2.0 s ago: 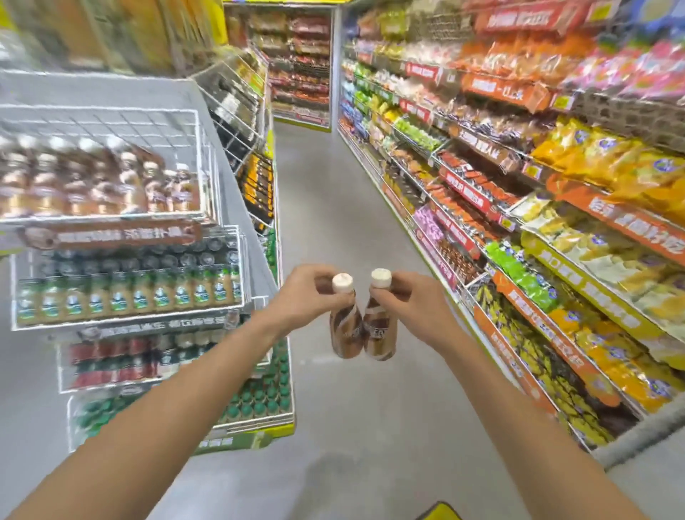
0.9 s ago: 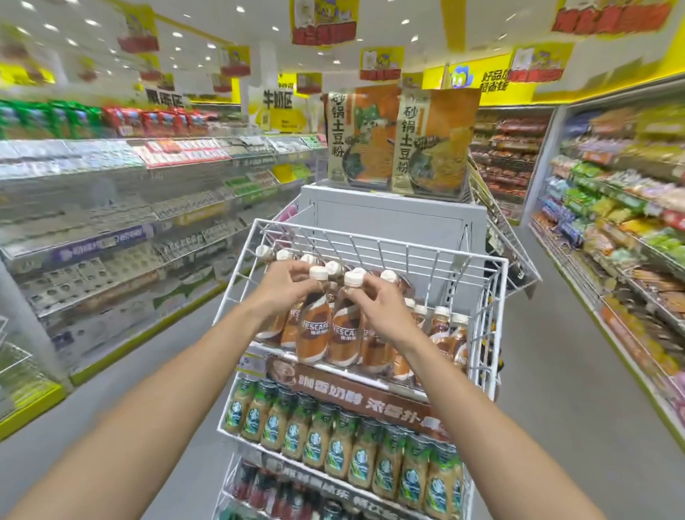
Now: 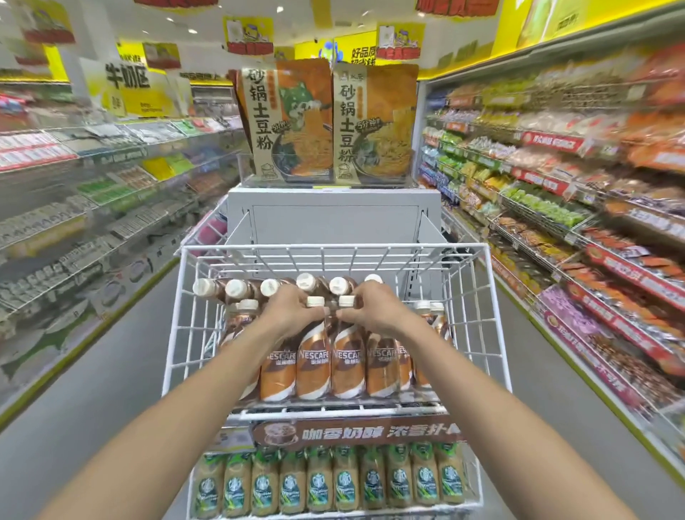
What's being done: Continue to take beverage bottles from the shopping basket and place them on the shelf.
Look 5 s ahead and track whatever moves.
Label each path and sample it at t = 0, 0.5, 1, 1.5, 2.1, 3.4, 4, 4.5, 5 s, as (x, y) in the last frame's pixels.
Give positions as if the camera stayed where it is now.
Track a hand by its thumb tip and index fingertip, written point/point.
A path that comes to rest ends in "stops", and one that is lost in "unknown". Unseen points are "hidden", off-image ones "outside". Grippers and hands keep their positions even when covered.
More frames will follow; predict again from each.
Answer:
left hand: (329, 309)/(309, 320) (327, 311)/(314, 318) (335, 350)/(319, 339) outside/(659, 453) unknown
right hand: (337, 313)/(354, 316) (337, 312)/(353, 316) (350, 337)/(361, 319) outside unknown

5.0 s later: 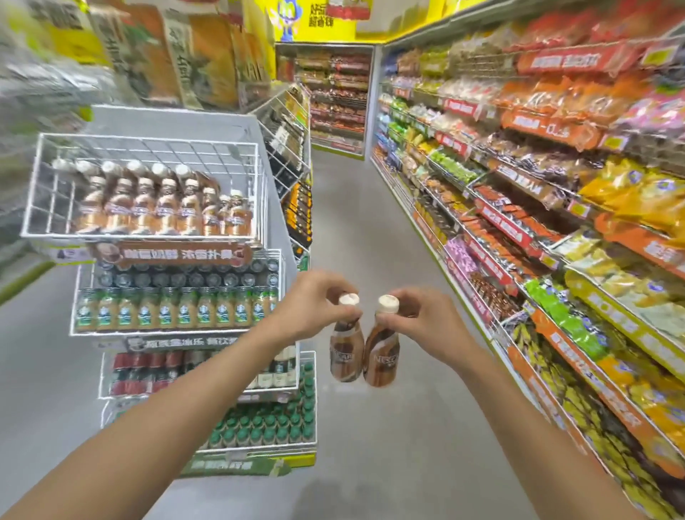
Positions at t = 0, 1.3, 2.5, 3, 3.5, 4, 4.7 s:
brown Nescafe coffee bottle: (346, 342) (198, 207) (223, 218) (220, 216) (203, 198) (201, 200) (205, 210)
brown Nescafe coffee bottle: (382, 344) (220, 205) (243, 214) (246, 214) (236, 210) (226, 211) (221, 216)
left hand: (358, 311)/(355, 297) (201, 179)/(197, 169) (224, 192)/(219, 187) (221, 189)/(218, 184) (198, 174)/(196, 167) (198, 175)/(196, 169) (209, 183)/(208, 177)
right hand: (380, 321)/(384, 308) (209, 190)/(218, 190) (246, 199)/(246, 200) (249, 202)/(250, 201) (244, 198)/(248, 197) (231, 202)/(236, 204) (212, 183)/(222, 180)

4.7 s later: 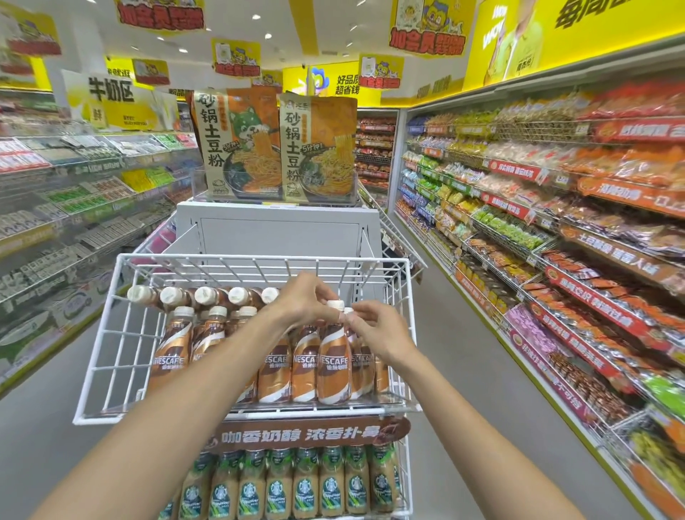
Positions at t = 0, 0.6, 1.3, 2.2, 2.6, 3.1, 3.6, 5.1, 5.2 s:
brown Nescafe coffee bottle: hidden hidden hidden outside outside outside outside outside (348, 469)
brown Nescafe coffee bottle: hidden hidden hidden outside outside outside outside outside (409, 478)
left hand: (345, 321)/(337, 306) (335, 312)/(327, 305) (294, 364)/(278, 333) unknown
right hand: (346, 316)/(351, 306) (326, 339)/(336, 342) (333, 329)/(352, 321) unknown

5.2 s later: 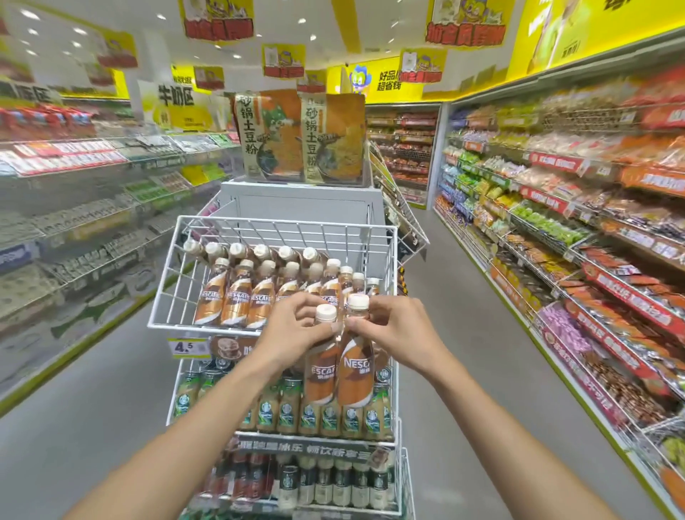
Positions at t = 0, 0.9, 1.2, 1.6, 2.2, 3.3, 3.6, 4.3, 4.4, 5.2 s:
brown Nescafe coffee bottle: (321, 357) (301, 294) (296, 295) (297, 297) (296, 297) hidden hidden hidden hidden hidden
brown Nescafe coffee bottle: (355, 354) (369, 306) (368, 304) (368, 302) (369, 304) hidden hidden hidden hidden hidden
left hand: (337, 330)/(327, 309) (312, 265)/(310, 255) (309, 266)/(306, 261) (310, 267)/(306, 260) (308, 265)/(303, 260) (374, 314)/(382, 285) (628, 516)/(639, 444) unknown
right hand: (346, 319)/(365, 329) (373, 282)/(370, 284) (372, 282)/(370, 282) (369, 283)/(370, 283) (370, 282)/(375, 282) (402, 313)/(431, 291) outside unknown

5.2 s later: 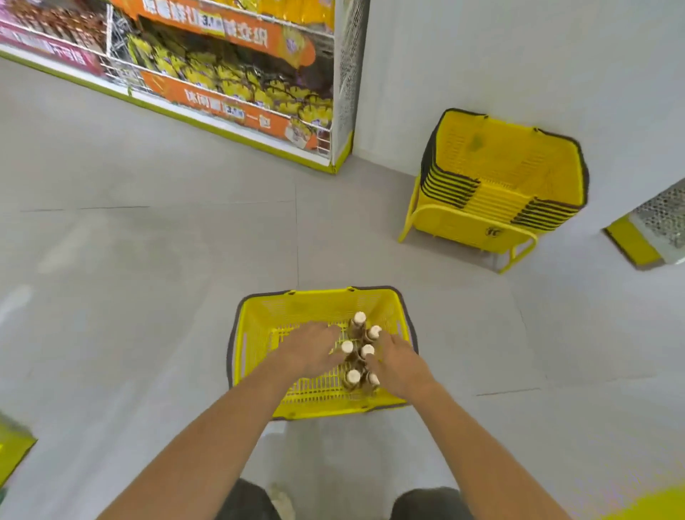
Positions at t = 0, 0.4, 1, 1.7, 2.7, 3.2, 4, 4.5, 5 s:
brown Nescafe coffee bottle: (358, 325) (359, 324) (283, 228) hidden hidden hidden hidden hidden hidden
brown Nescafe coffee bottle: (372, 336) (372, 334) (345, 217) hidden hidden hidden hidden hidden hidden
left hand: (344, 351)/(330, 338) (362, 328)/(359, 319) (273, 233)/(279, 209) unknown
right hand: (369, 354)/(380, 338) (370, 332)/(378, 333) (344, 198)/(354, 192) unknown

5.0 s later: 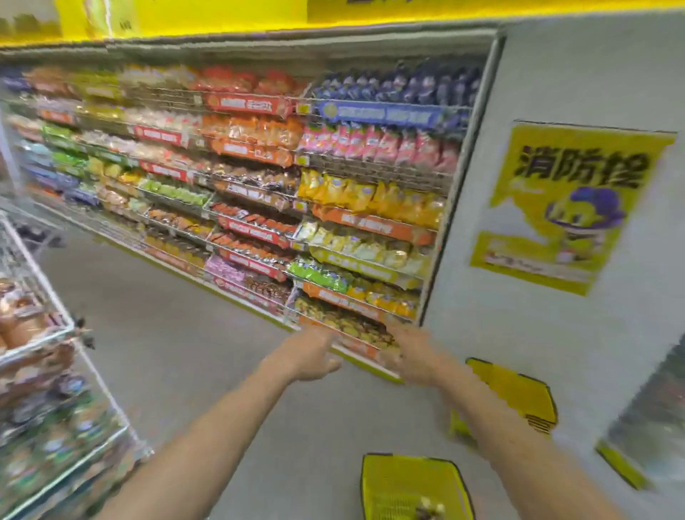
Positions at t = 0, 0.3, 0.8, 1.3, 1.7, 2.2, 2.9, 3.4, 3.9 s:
brown Nescafe coffee bottle: (424, 510) (424, 510) (424, 510) (424, 510) (424, 510) (426, 510) (419, 378) (299, 327) (39, 364)
brown Nescafe coffee bottle: (438, 514) (438, 514) (438, 514) (438, 514) (438, 514) (437, 513) (432, 374) (325, 309) (75, 322)
left hand: (343, 361)/(335, 338) (501, 390)/(488, 373) (451, 359)/(438, 349) (454, 439)/(439, 435) (450, 485)/(438, 480) (427, 513)/(425, 503) (423, 380)/(417, 373) (300, 313)/(288, 312) (50, 325)/(25, 332)
right hand: (382, 349)/(391, 333) (565, 391)/(571, 375) (475, 360)/(476, 352) (480, 450)/(479, 447) (466, 488)/(468, 489) (434, 516)/(435, 509) (427, 374)/(426, 370) (312, 294)/(311, 293) (51, 300)/(37, 298)

